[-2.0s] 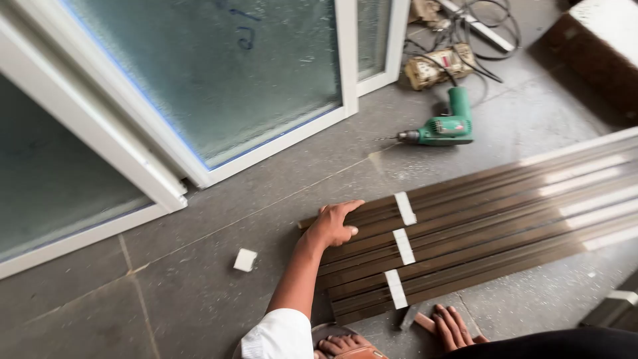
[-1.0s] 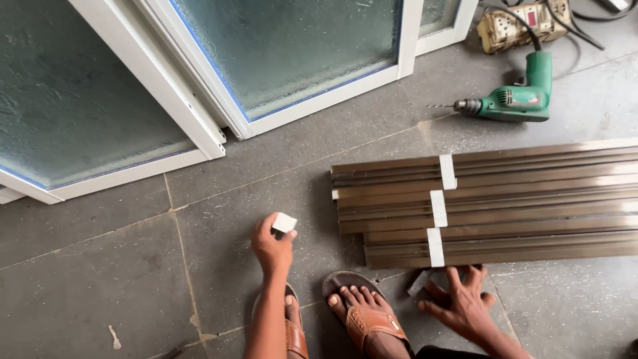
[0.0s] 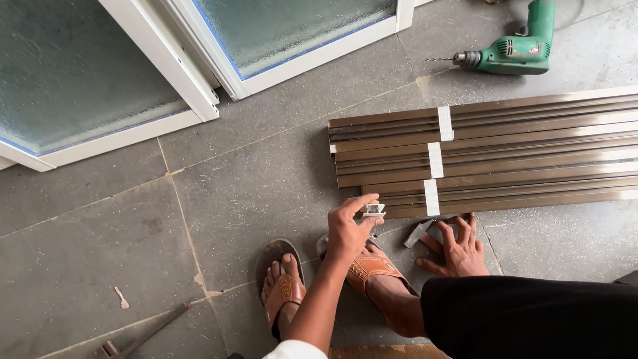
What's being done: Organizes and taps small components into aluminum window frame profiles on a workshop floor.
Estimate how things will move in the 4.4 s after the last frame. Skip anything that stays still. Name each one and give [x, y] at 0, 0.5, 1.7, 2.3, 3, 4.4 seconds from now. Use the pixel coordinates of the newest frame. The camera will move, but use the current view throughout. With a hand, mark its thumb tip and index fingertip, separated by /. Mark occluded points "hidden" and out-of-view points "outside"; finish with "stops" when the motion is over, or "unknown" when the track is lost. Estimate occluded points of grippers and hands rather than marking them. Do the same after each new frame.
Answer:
wooden-handled hammer: [429, 240] [429, 240] [429, 240] [429, 240] [439, 252] [430, 231]
left hand: [382, 217]/[375, 199] [385, 219]/[381, 208] [378, 229]/[371, 214] stops
right hand: [420, 264]/[439, 224] [418, 264]/[436, 225] [418, 266]/[437, 226] [420, 267]/[438, 228] [455, 281]/[467, 265] [448, 269]/[445, 239]

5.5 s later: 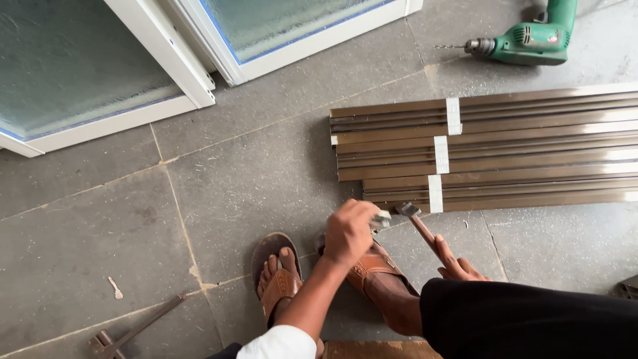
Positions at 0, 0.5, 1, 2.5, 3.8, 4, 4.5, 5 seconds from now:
small white aluminum profile piece: [381, 217] [376, 180] [381, 198] stops
wooden-handled hammer: [428, 235] [429, 236] [428, 235] [428, 233] [426, 232] [425, 232] [425, 231] [431, 220]
left hand: [364, 214]/[374, 208] [370, 185]/[368, 170] [370, 200]/[376, 189] stops
right hand: [440, 273]/[438, 243] [441, 277]/[440, 244] [440, 275]/[440, 243] [438, 271]/[438, 240] [435, 272]/[434, 241] [433, 272]/[433, 241] [436, 273]/[434, 240] [437, 261]/[439, 228]

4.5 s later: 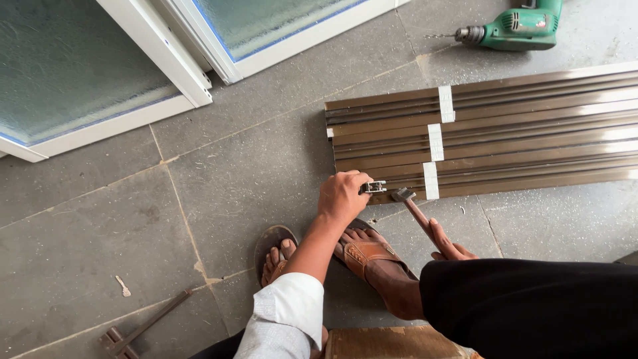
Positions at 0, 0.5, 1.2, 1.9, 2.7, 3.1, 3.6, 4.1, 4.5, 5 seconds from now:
small white aluminum profile piece: [375, 186] [376, 185] [381, 198] [374, 181] [375, 181] [374, 182] [372, 184] [372, 187] [371, 188] [369, 180]
wooden-handled hammer: [423, 220] [426, 208] [430, 209] [420, 213] [420, 212] [419, 212] [419, 211] [416, 205] stops
right hand: [434, 261]/[431, 229] [433, 248]/[433, 215] [441, 249]/[440, 213] [433, 259]/[435, 219] [465, 297]/[464, 259] [438, 274]/[437, 231] [435, 258]/[431, 217] [430, 246]/[425, 212] [428, 243]/[426, 209] [431, 244]/[432, 211]

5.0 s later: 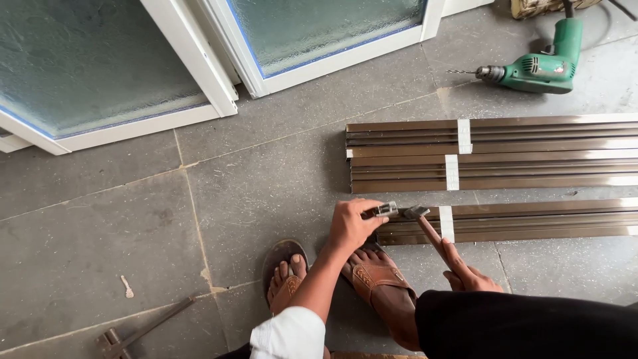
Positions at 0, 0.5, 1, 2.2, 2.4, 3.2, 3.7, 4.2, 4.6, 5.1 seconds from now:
small white aluminum profile piece: [386, 209] [353, 184] [361, 187] [361, 187] [362, 188] [359, 190] [361, 186] [361, 184] [371, 183] [360, 170]
wooden-handled hammer: [434, 237] [433, 239] [436, 238] [434, 237] [428, 231] [398, 208] [415, 210] stops
left hand: [384, 218]/[383, 206] [353, 193]/[348, 182] [354, 193]/[352, 184] [356, 195]/[351, 186] [358, 196]/[352, 188] [357, 195]/[351, 189] [360, 191]/[355, 182] [359, 185]/[361, 180] [369, 184]/[369, 177] [360, 175]/[353, 160]
right hand: [443, 278]/[445, 245] [443, 278]/[444, 243] [443, 277]/[446, 244] [443, 276]/[445, 242] [442, 267]/[441, 232] [419, 242]/[410, 206] [430, 243]/[427, 210] stops

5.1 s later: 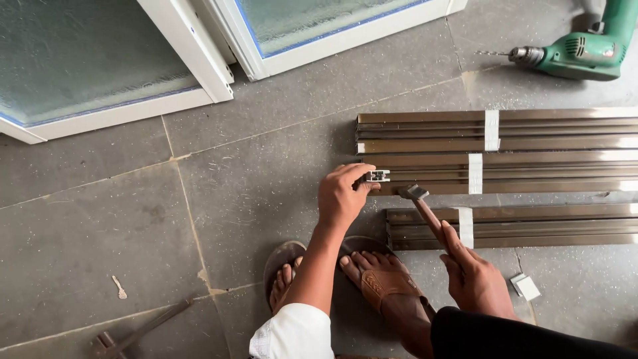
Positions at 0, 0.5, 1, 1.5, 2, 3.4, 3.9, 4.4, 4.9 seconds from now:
small white aluminum profile piece: [378, 177] [377, 178] [372, 177] [361, 170] [345, 174] [377, 180] stops
left hand: [377, 182]/[370, 166] [374, 180]/[369, 170] [370, 179]/[370, 168] [358, 174]/[353, 168] [342, 176]/[331, 170] [372, 186]/[369, 176] stops
right hand: [445, 259]/[447, 223] [445, 260]/[445, 223] [443, 259]/[445, 223] [444, 259]/[445, 224] [441, 259]/[443, 223] [438, 260]/[441, 226] [438, 261]/[440, 225] [439, 259]/[440, 223] [444, 249]/[447, 210]

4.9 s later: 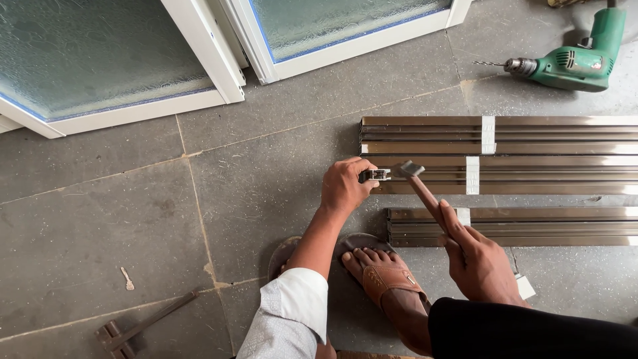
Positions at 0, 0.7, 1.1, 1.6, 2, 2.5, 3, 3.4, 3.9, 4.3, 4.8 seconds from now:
small white aluminum profile piece: [379, 175] [378, 175] [379, 175] [375, 174] [384, 161] [382, 160] [377, 162] stops
left hand: [377, 183]/[373, 170] [377, 182]/[374, 170] [376, 179]/[372, 166] [373, 175]/[372, 164] [382, 167]/[378, 153] [371, 165]/[375, 156] [369, 165]/[373, 157] [370, 166]/[373, 160] stops

